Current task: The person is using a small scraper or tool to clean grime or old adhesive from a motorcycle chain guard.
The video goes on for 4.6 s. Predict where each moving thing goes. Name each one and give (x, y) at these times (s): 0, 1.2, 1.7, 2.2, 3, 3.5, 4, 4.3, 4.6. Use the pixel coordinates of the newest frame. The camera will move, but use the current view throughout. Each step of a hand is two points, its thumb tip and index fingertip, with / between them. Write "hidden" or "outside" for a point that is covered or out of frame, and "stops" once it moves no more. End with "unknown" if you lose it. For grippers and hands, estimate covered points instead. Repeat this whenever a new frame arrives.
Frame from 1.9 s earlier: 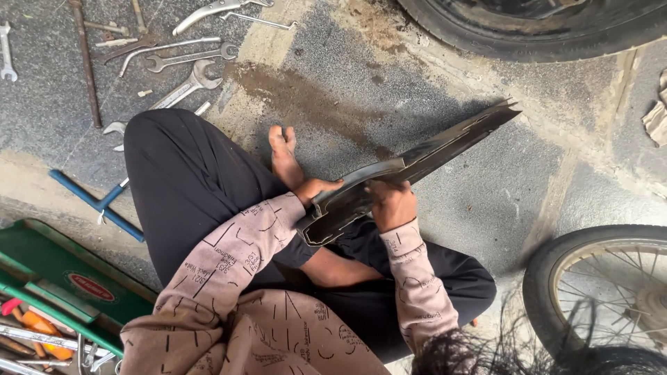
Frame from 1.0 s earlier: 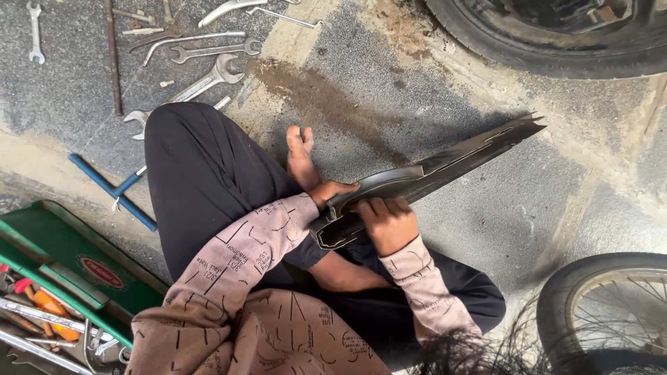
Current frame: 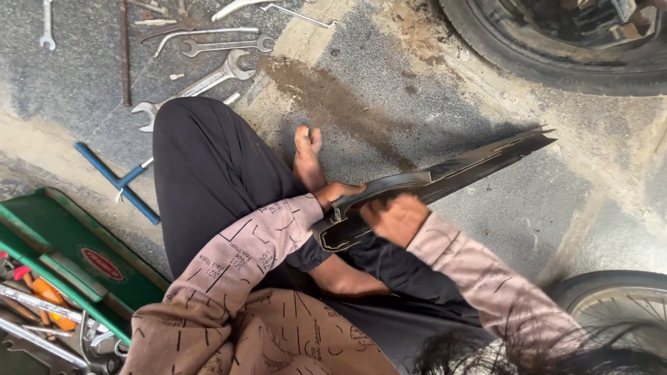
right hand: (376, 214)/(371, 208) (367, 222)/(363, 216) (371, 225)/(369, 220) (363, 243)/(357, 234) (371, 223)/(366, 216) (375, 217)/(373, 212) (373, 227)/(368, 218) (376, 228)/(367, 219) (375, 220)/(375, 216)

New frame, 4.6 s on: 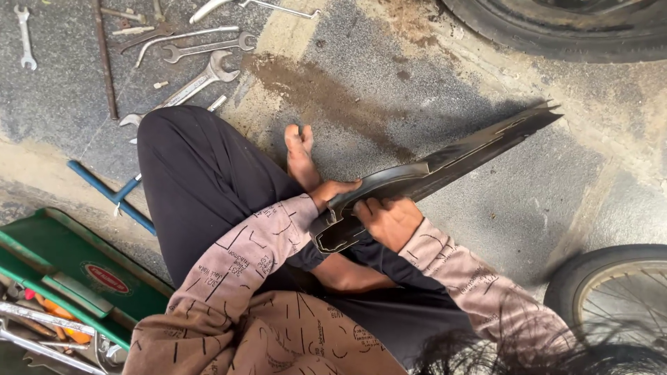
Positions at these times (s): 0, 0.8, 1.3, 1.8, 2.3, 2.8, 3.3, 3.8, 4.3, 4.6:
left hand: (357, 182)/(365, 190) (357, 183)/(364, 189) (358, 183)/(363, 190) (360, 181)/(366, 190) (359, 180)/(366, 191) (360, 183)/(367, 190) (364, 181)/(371, 197) (371, 191)/(371, 201) stops
right hand: (366, 216)/(366, 212) (366, 218)/(363, 209) (366, 217)/(362, 209) (364, 214)/(366, 208) (364, 218)/(360, 211) (381, 212)/(380, 203) (396, 208)/(393, 197) (392, 224)/(387, 214) (402, 217)/(401, 210) (398, 222)/(395, 213)

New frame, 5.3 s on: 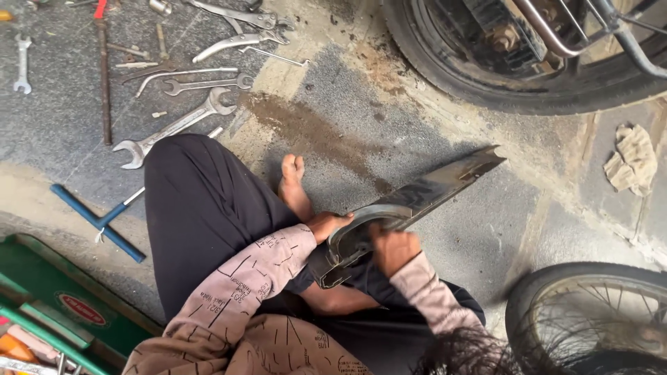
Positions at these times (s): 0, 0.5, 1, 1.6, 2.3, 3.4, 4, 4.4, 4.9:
black motorcycle chain guard: (402, 207) (395, 205) (393, 185) (429, 155) (447, 167) (380, 205) (378, 208) (381, 208) (374, 210)
small red scraper: hidden hidden (435, 220) (441, 223) (444, 223) (451, 234) (398, 228) (383, 223) (367, 228)
left hand: (351, 215)/(349, 230) (338, 215)/(344, 220) (319, 193)/(316, 168) (337, 151)/(379, 114) (362, 165)/(409, 143) (302, 222)/(311, 245) (296, 222)/(316, 219) (300, 221)/(320, 196) (305, 227)/(321, 201)
right hand: (375, 242)/(373, 232) (390, 243)/(386, 236) (434, 233)/(434, 235) (441, 233)/(440, 238) (443, 233)/(442, 235) (458, 241)/(458, 239) (399, 239)/(407, 234) (395, 245)/(394, 232) (368, 242)/(372, 217)

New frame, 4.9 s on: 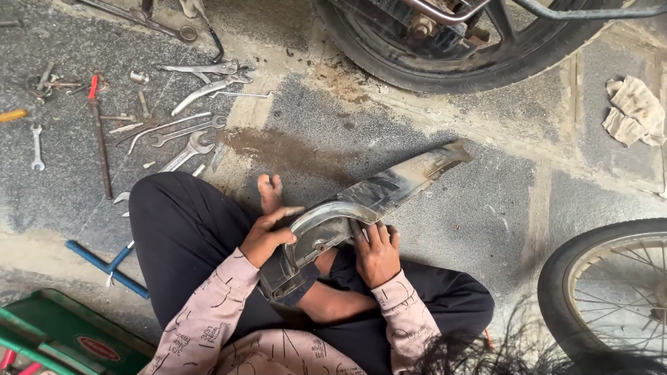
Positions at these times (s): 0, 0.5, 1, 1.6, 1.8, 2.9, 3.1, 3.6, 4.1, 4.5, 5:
small red scraper: (347, 228) (331, 236) (339, 237) (343, 238) (334, 240) (339, 230) (340, 228) hidden hidden hidden hidden
right hand: (357, 244)/(353, 217) (355, 258)/(340, 241) (363, 257)/(349, 240) (369, 257)/(353, 241) (362, 256)/(346, 246) (380, 243)/(367, 224) (371, 251)/(356, 233) (374, 245)/(369, 228) (369, 251)/(362, 231) (384, 244)/(376, 227) (381, 250)/(374, 229)

